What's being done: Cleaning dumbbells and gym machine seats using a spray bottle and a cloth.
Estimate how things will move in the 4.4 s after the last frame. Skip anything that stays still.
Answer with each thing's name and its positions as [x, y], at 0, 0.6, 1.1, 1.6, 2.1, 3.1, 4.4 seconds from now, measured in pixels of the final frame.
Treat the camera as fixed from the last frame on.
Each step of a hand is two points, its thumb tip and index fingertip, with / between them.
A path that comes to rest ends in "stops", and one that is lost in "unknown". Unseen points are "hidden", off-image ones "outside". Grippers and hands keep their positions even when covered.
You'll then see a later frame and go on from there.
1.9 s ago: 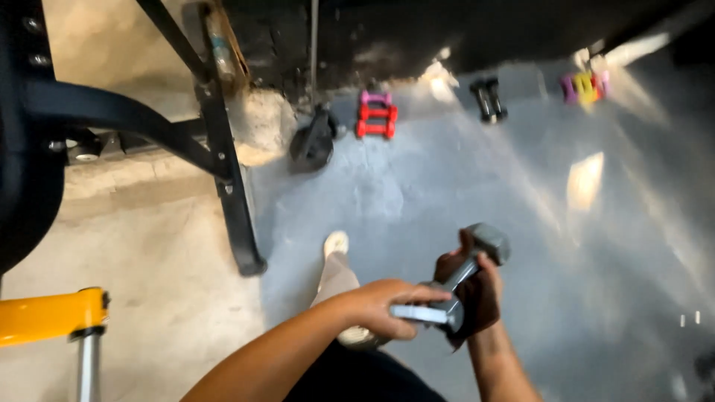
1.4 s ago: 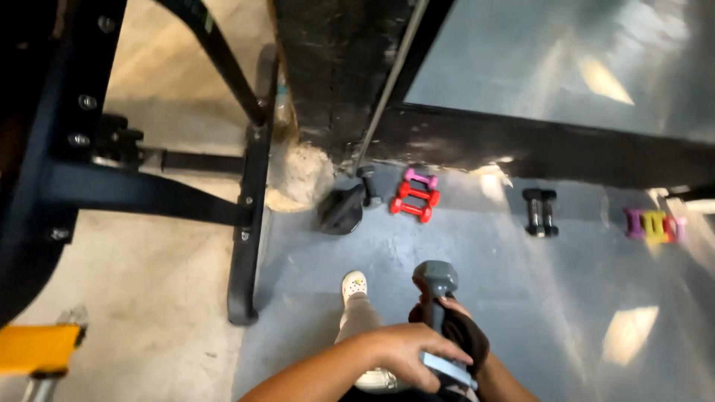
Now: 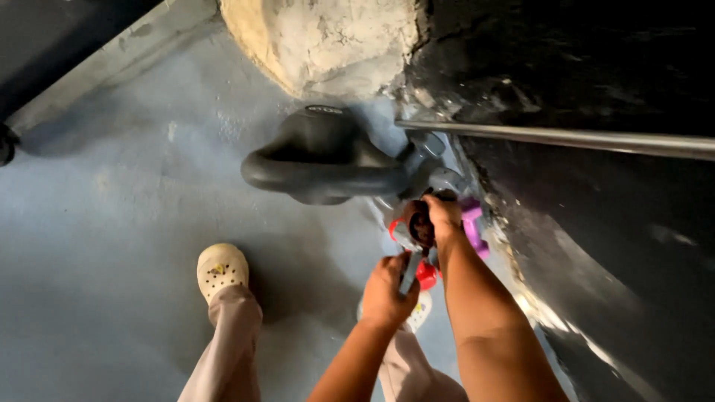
gray spray bottle: [400, 286] [408, 315] outside outside outside outside outside
dark brown cloth: [420, 222] [447, 243] outside outside outside outside [524, 389]
left hand: [414, 281]/[409, 253] [426, 311]/[418, 278] outside outside outside outside outside
right hand: [425, 195]/[434, 199] [462, 228]/[459, 235] outside outside outside outside outside/[509, 398]

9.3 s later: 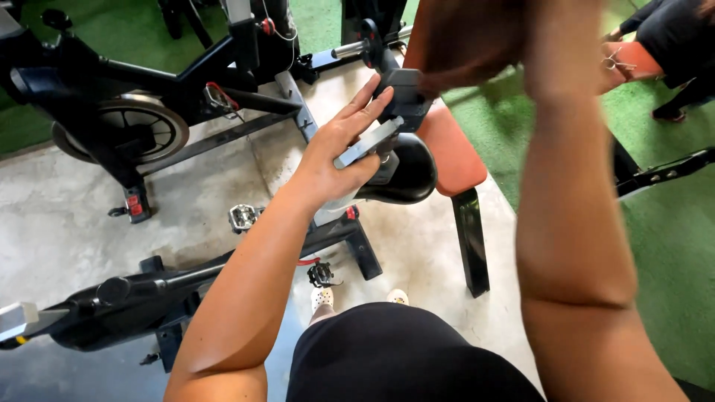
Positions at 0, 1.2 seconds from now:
black hex dumbbell: [393, 125] [392, 148]
left hand: [367, 161]/[393, 93] [371, 169]/[386, 106]

